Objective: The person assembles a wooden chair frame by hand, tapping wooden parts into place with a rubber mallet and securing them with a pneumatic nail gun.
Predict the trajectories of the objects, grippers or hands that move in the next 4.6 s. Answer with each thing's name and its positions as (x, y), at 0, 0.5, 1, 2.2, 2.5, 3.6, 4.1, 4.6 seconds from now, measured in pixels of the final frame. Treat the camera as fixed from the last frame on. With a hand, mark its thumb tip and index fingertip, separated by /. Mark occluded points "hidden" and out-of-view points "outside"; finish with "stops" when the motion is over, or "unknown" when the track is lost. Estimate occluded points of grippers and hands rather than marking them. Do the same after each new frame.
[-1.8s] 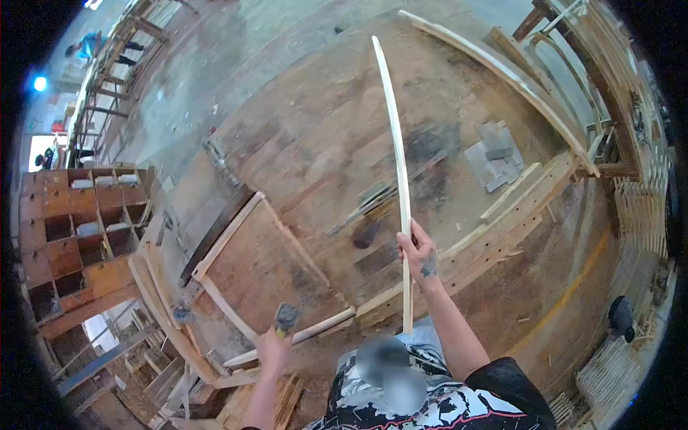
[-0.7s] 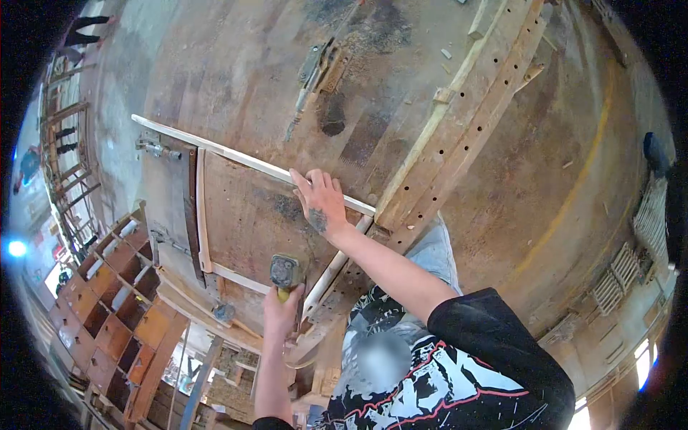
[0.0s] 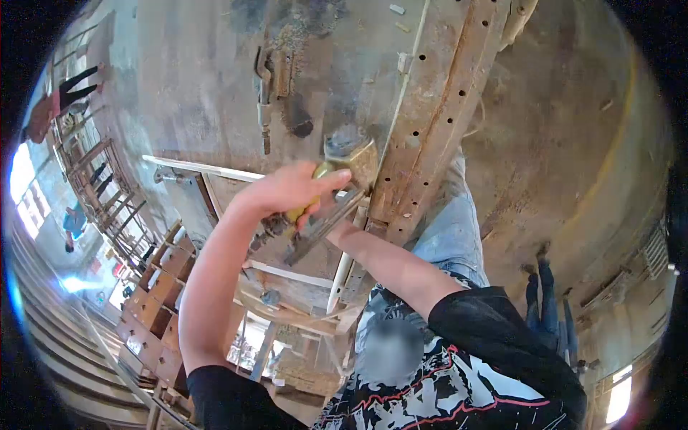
long curved wooden slat: (253, 177) (247, 173) (236, 173) (234, 174) (231, 173) (222, 166) (217, 160) (220, 158)
pneumatic nail gun: (335, 183) (338, 180) (337, 174) (175, 162) (180, 151) (299, 299) (297, 303) (304, 308)
left hand: (348, 174)/(319, 205) (360, 174)/(321, 198) (360, 166)/(318, 189) (179, 156)/(169, 175) (184, 144)/(172, 161) (298, 309)/(285, 309) (281, 310)/(278, 310) (180, 304)/(179, 289)
right hand: (297, 207)/(290, 200) (317, 196)/(308, 194) (319, 180)/(306, 184) (251, 182)/(231, 169) (249, 182)/(230, 167) (316, 196)/(312, 179) (310, 199)/(310, 183) (310, 202)/(311, 181)

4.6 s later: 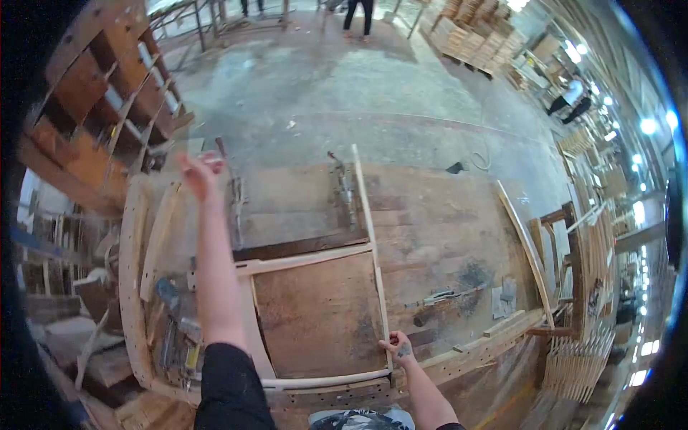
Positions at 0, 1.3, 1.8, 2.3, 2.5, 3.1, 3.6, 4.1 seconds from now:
long curved wooden slat: (375, 256) (575, 309) (536, 429) (502, 407) (505, 383) (517, 380) hidden hidden
wooden chair side frame: (252, 322) (428, 314) (505, 394) (481, 376) (478, 359) (482, 362) (460, 364) (460, 364)
left hand: (184, 159)/(196, 157) (462, 376)/(448, 359) (492, 427)/(500, 415) (488, 381)/(487, 380) (480, 369)/(478, 368) (483, 387)/(484, 383) outside outside
right hand: (379, 342)/(388, 336) (519, 398)/(533, 392) (519, 407)/(517, 400) outside outside outside outside outside

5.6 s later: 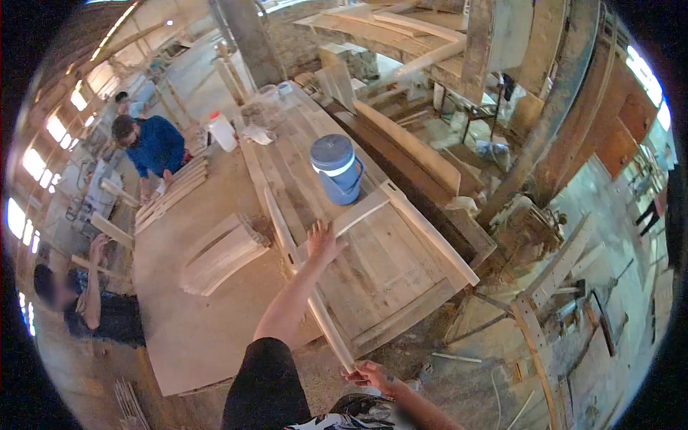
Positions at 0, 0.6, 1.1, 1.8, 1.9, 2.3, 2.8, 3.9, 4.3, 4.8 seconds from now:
wooden chair side frame: (349, 218) (430, 303) (540, 428) (613, 359) (615, 361) (618, 364) (602, 352) (588, 345) stops
left hand: (344, 243)/(329, 221) (369, 265)/(362, 250) (481, 384)/(475, 367) (597, 357)/(587, 352) (602, 361)/(593, 356) (604, 364)/(597, 359) (600, 358)/(592, 358) (588, 353)/(582, 347) (606, 307)/(599, 306) (637, 258)/(632, 265)
right hand: (356, 366)/(349, 372) (409, 400)/(408, 394) outside outside outside unknown

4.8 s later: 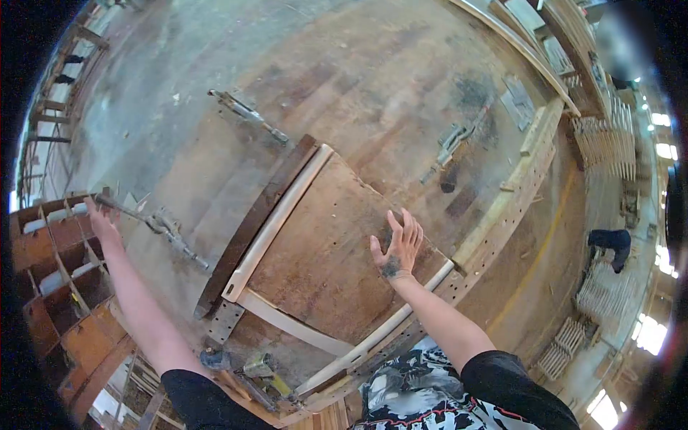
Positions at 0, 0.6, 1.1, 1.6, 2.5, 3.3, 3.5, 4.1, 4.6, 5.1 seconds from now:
rubber mallet: (216, 361) (216, 361) (216, 361) (216, 361) (140, 166) (370, 262) (422, 300) (344, 276) (296, 276) (323, 257)
metal toggle clamp: (163, 226) (176, 236) stops
left hand: (85, 201)/(103, 198) (167, 224)/(169, 241) (189, 321)/(173, 317) (248, 392)/(239, 393) (164, 219)/(163, 218) (387, 313)/(374, 301) (413, 326)/(402, 311) (362, 323)/(344, 314) (307, 314)/(291, 302) (401, 101)/(380, 67)
right hand: (376, 237)/(393, 212) (372, 238)/(387, 214) (371, 238)/(386, 215) (417, 253)/(425, 238) (442, 250)/(447, 255) (449, 236)/(447, 239) (451, 233)/(450, 235) (441, 230)/(443, 222) (397, 251)/(409, 227) (397, 253)/(409, 229)

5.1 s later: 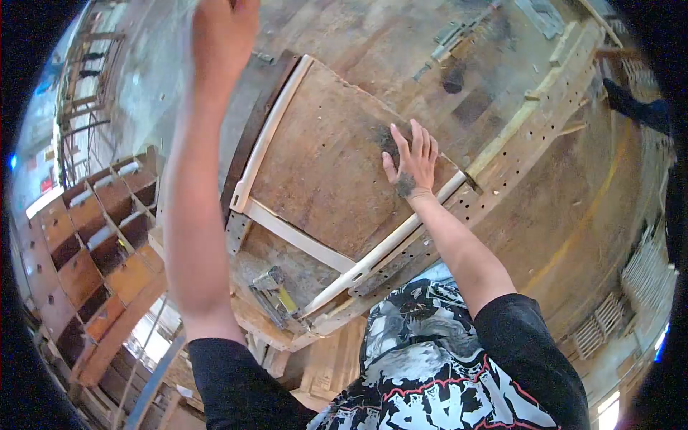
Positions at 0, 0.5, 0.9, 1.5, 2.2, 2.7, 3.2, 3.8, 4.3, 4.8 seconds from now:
pneumatic nail gun: (275, 293) (275, 293) (275, 293) (268, 292) (231, 240) (243, 231) (246, 231) (314, 281) (325, 273) (322, 275)
rubber mallet: (313, 160) (339, 135) (246, 253) (219, 267) stops
left hand: outside (318, 196)/(310, 170) (247, 289)/(240, 288) (284, 293)/(262, 293) (229, 262)/(220, 234) (237, 251)/(236, 226) (240, 253)/(237, 232) (315, 287)/(312, 300) (327, 277)/(324, 289) (324, 280)/(319, 289)

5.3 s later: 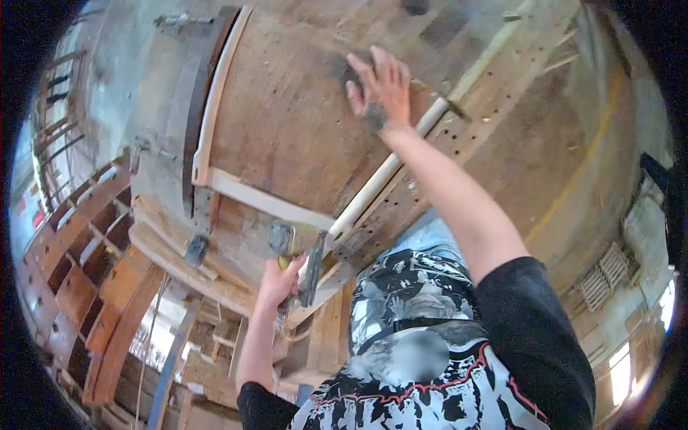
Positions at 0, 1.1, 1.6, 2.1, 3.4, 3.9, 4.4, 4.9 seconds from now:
pneumatic nail gun: (295, 249) hidden hidden hidden (301, 195) (306, 189) (477, 17) (481, 40)
long curved wooden slat: hidden hidden hidden hidden (326, 23) (327, 24) (300, 23) (296, 28)

